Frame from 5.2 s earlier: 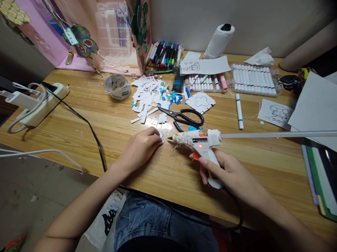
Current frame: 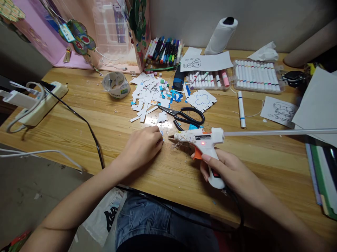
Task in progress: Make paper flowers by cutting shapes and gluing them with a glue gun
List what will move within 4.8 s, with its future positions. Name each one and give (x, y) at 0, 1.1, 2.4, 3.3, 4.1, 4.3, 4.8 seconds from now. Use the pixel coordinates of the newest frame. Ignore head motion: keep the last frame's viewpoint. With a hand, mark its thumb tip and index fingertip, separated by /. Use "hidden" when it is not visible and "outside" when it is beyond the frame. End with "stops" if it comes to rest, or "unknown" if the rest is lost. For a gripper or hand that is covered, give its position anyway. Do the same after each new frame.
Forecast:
white hot glue gun: (205, 141) (206, 140) (84, 104) (83, 97) stops
small blue and white paper flower: (161, 134) (160, 138) hidden (161, 135) (202, 126) (200, 126) (197, 122)
left hand: (161, 140)/(159, 144) (158, 135)/(158, 139) (94, 128)/(91, 116) (163, 136)/(157, 129) (210, 127)/(201, 126) (208, 125)/(200, 125) (202, 120)/(195, 119)
right hand: (200, 154)/(206, 173) (201, 152)/(200, 170) (79, 116)/(86, 113) (192, 133)/(192, 136) (207, 128)/(204, 129) (211, 125)/(210, 130) (199, 136)/(197, 125)

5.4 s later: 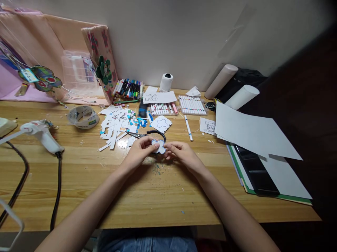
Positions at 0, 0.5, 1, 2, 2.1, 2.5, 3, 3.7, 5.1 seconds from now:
small blue and white paper flower: (159, 146) (160, 148) (159, 147) (154, 141) (157, 144) (158, 145) (143, 133) (161, 146) (160, 151)
left hand: (162, 144)/(160, 144) (163, 146)/(161, 145) (162, 145)/(161, 144) (158, 141)/(153, 140) (161, 144)/(155, 142) (161, 144)/(156, 143) (145, 132)/(141, 130) (163, 146)/(160, 144) (159, 145)/(159, 152)
right hand: (165, 145)/(161, 148) (165, 147)/(166, 150) (173, 138)/(169, 138) (162, 149)/(160, 145) (161, 152)/(161, 148) (160, 150)/(161, 153) (165, 144)/(163, 148) (164, 147)/(164, 148) (163, 147)/(166, 150)

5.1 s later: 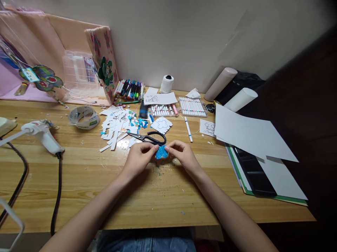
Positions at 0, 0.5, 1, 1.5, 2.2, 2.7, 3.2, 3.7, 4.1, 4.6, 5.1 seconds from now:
small blue and white paper flower: (161, 152) (162, 147) (160, 146) (160, 145) (161, 145) (195, 122) (195, 125) stops
black scissors: (146, 137) (146, 137) (146, 137) (146, 137) (146, 137) (146, 137) (146, 137) (147, 141) (156, 148) stops
left hand: (160, 146)/(160, 153) (163, 150)/(161, 156) (161, 145)/(157, 151) (160, 144)/(156, 150) (160, 146)/(157, 150) (156, 140)/(159, 142) (152, 139)/(152, 137) (136, 132)/(138, 127) (153, 139)/(155, 137) (150, 141)/(151, 139) (156, 130)/(157, 129)
right hand: (164, 148)/(167, 152) (166, 147)/(167, 148) (164, 149)/(166, 152) (165, 148)/(169, 152) (170, 141)/(167, 136) (197, 123)/(195, 123) (184, 127)/(180, 126) (162, 142)/(157, 141) (197, 143)/(193, 143) (240, 162)/(260, 161) (241, 162)/(265, 162)

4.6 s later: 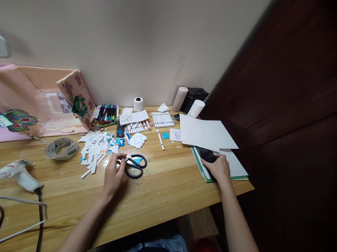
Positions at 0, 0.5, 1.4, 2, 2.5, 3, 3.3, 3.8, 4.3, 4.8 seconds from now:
black scissors: (130, 163) (130, 163) (131, 163) (143, 153) (130, 162) (130, 163) (129, 164) stops
white card with flower outline: (137, 140) (137, 140) (135, 139) (110, 143) (117, 146) (118, 148) (119, 149) stops
left hand: (125, 159)/(126, 157) (130, 149)/(131, 147) (137, 138)/(132, 139) (112, 141)/(110, 142) (119, 147)/(119, 144) (121, 149)/(120, 146) (121, 149)/(120, 148) (123, 151)/(121, 151) (123, 153)/(123, 150) (121, 153)/(121, 152)
right hand: (202, 159)/(215, 155) (202, 159)/(217, 155) (137, 170)/(139, 163) (139, 160)/(144, 160) (141, 163)/(131, 173) (137, 168)/(133, 175) (137, 168)/(132, 175) (136, 169)/(132, 175) (139, 170)/(128, 178) (135, 174)/(130, 177)

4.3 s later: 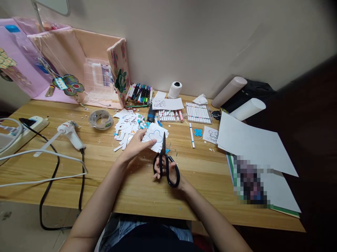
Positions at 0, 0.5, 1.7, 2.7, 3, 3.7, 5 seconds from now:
left hand: (157, 140)/(156, 136) (156, 140)/(154, 137) (152, 141)/(150, 137) (152, 140)/(151, 133) (159, 138)/(158, 136) (164, 139)/(164, 138) (154, 136)/(151, 139)
right hand: (174, 164)/(157, 165) (170, 166)/(159, 165) (173, 168)/(161, 169) (172, 169)/(162, 169) (180, 163)/(163, 165) (174, 159)/(164, 162) (177, 162)/(164, 166)

